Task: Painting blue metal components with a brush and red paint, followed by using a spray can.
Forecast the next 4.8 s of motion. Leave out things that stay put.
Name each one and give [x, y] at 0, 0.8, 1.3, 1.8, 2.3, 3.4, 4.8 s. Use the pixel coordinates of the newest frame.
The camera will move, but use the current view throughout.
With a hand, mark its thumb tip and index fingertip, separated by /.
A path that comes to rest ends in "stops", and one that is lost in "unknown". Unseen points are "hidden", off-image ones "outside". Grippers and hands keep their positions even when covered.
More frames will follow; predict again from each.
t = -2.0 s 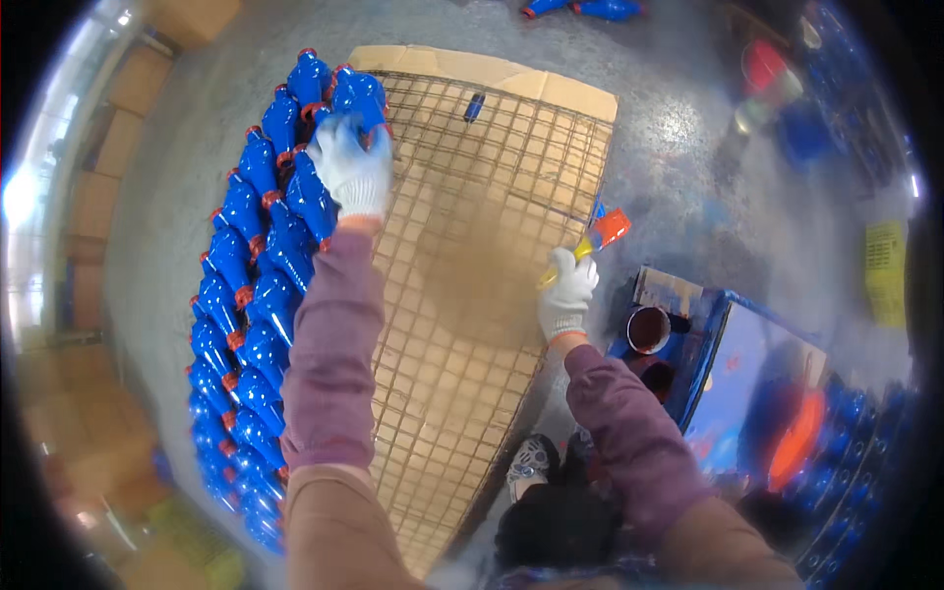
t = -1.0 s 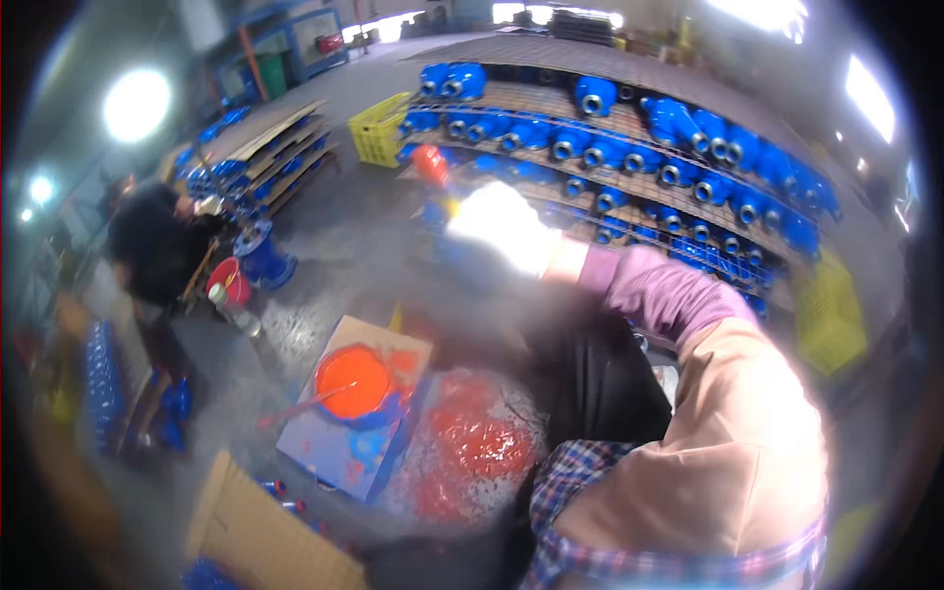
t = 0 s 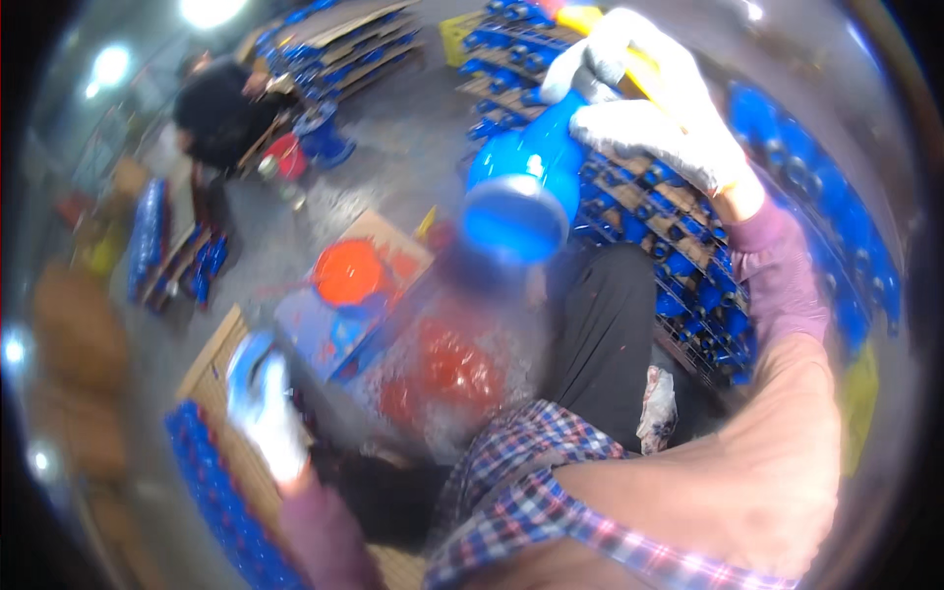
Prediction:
yellow-handled paint brush: [597, 29] [399, 246] [399, 353] [404, 395] [404, 370] [392, 359] hidden
spray can: hidden hidden hidden hidden [645, 328] [511, 378] [420, 421]
blue metal valve body: [527, 180] [326, 384] [329, 391] [367, 367] [347, 353] [326, 356] [335, 363]
left hand: [274, 369]/[266, 350] [292, 384]/[331, 345] [309, 386]/[335, 353] [381, 357]/[371, 329] [331, 354]/[354, 332] [377, 358]/[373, 333] [302, 369]/[339, 330]
right hand: [581, 117]/[579, 70] [416, 209]/[397, 229] [416, 369]/[405, 362] [613, 317]/[615, 305] [628, 337]/[652, 314] [505, 424]/[497, 334] [419, 436]/[385, 395]

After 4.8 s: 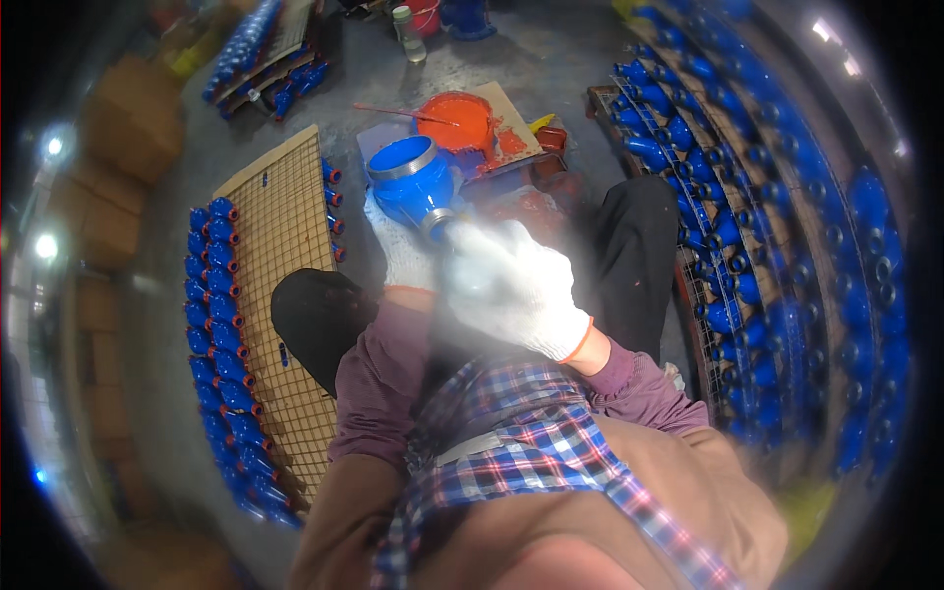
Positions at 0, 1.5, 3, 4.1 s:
spray can: [469, 280] [482, 276] [530, 223] [711, 252]
blue metal valve body: [413, 184] [417, 184] [432, 210] [420, 212]
left hand: [370, 184]/[426, 163] [373, 186]/[429, 167] [372, 190]/[426, 173] [362, 201]/[412, 183]
right hand: [461, 294]/[455, 230] [471, 291]/[467, 230] [528, 252]/[515, 177] [700, 249]/[736, 207]

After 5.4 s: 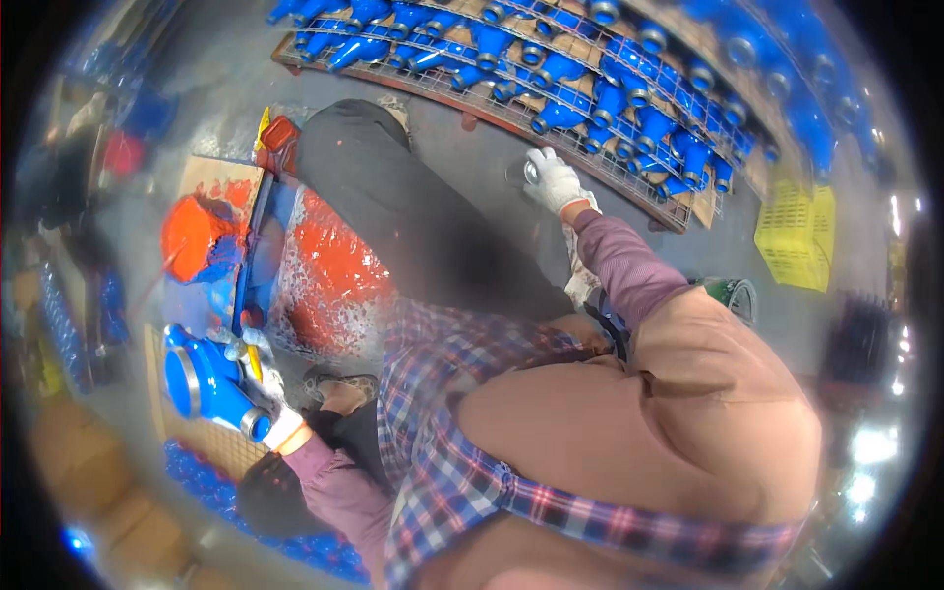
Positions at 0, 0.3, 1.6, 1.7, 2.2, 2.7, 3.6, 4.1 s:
yellow-handled paint brush: [254, 358] [271, 345] [220, 181] [215, 179] [201, 209] [250, 186] [198, 229] [277, 276]
spray can: [524, 173] [544, 186] hidden hidden hidden hidden hidden hidden
blue metal valve body: [211, 383] [222, 371] [185, 377] [190, 385] [209, 377] [214, 352] [259, 334] [253, 328]
left hand: [198, 357]/[196, 332] [204, 388]/[194, 345] [171, 405]/[168, 383] [170, 411]/[169, 380] [186, 406]/[187, 376] [246, 348]/[187, 347] [277, 342]/[236, 323] [215, 341]/[222, 308]
right hand: [532, 187]/[530, 157] [539, 201]/[539, 167] [217, 187]/[215, 173] [212, 188]/[212, 173] [199, 227]/[202, 210] [247, 172]/[249, 182] [202, 256]/[186, 243] [309, 285]/[274, 287]

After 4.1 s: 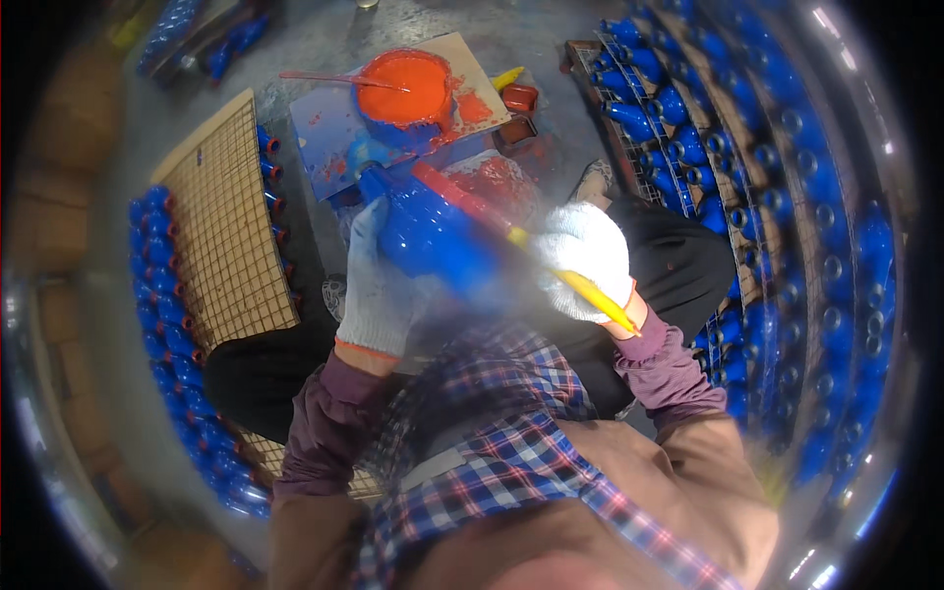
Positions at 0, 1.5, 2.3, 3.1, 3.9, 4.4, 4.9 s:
yellow-handled paint brush: [524, 240] [524, 158] [551, 156] [529, 90] [568, 173] [532, 157] [625, 186]
blue metal valve body: [431, 236] [427, 269] [413, 245] [461, 241] [445, 280] [418, 246] [442, 246]
left hand: [383, 204]/[418, 188] [422, 270]/[430, 242] [428, 245]/[420, 209] [476, 244]/[472, 196] [433, 244]/[445, 225] [418, 232]/[482, 228] [426, 297]/[423, 196]
right hand: [532, 273]/[521, 249] [533, 174]/[522, 150] [564, 174]/[563, 151] [521, 71]/[535, 82] [561, 182]/[561, 163] [548, 176]/[543, 147] [632, 198]/[629, 174]

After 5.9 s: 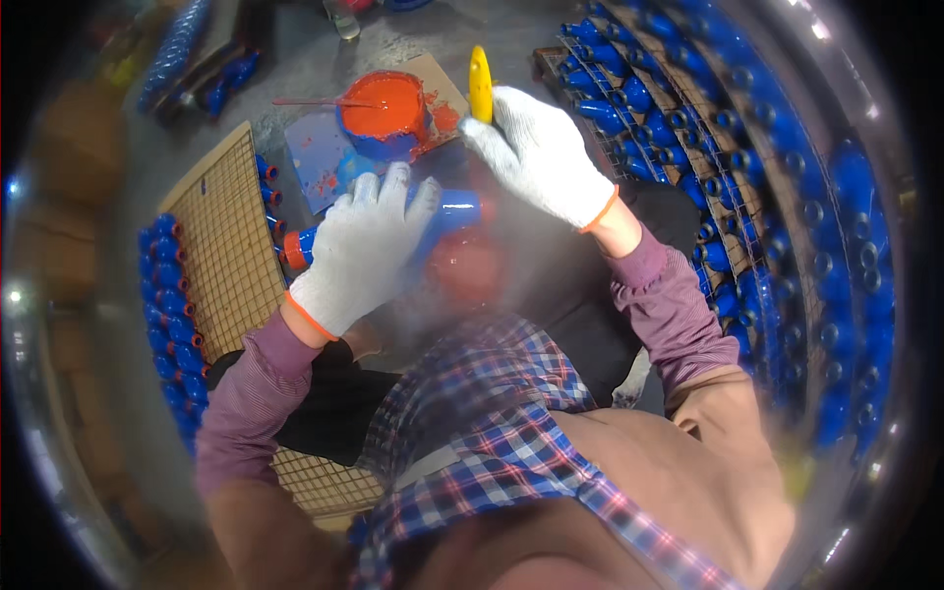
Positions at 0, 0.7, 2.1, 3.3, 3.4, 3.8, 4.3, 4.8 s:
yellow-handled paint brush: [481, 115] [508, 185] [556, 185] [485, 170] [458, 157] [316, 136] [228, 197] [252, 203]
blue metal valve body: [398, 229] [412, 262] [405, 203] [202, 219] [146, 245] [99, 284] [160, 283] [199, 296]
left hand: [401, 252]/[425, 181] [405, 236]/[416, 227] [388, 192]/[377, 164] [168, 220]/[203, 183] [144, 234]/[156, 213] [145, 245]/[89, 283] [140, 306]/[156, 266] [178, 314]/[199, 277]
right hand: [471, 133]/[485, 120] [515, 201]/[514, 182] [546, 202]/[555, 177] [492, 179]/[475, 159] [473, 171]/[449, 154] [336, 148]/[307, 132] [243, 215]/[217, 207] [258, 226]/[242, 219]

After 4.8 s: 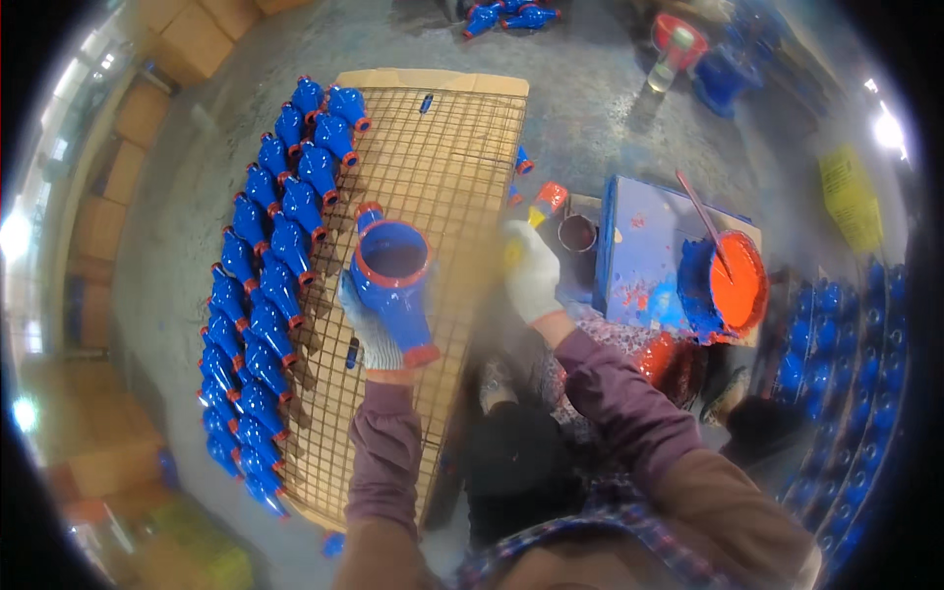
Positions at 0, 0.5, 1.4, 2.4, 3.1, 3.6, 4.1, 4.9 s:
yellow-handled paint brush: [533, 220] [504, 158] [506, 177] [485, 146] [892, 353] hidden hidden [770, 483]
blue metal valve body: [391, 280] [392, 192] [363, 82] stops
left hand: [336, 272]/[393, 241] [397, 187]/[390, 178] [376, 83]/[352, 79] [457, 377]/[444, 369] [545, 321]/[539, 314] [479, 463]/[477, 458] [464, 473]/[466, 466] [698, 469]/[707, 410]
right hand: [516, 248]/[508, 228] [487, 187]/[479, 168] [488, 205]/[481, 184] [473, 178]/[468, 165] [871, 363]/[875, 352] unknown

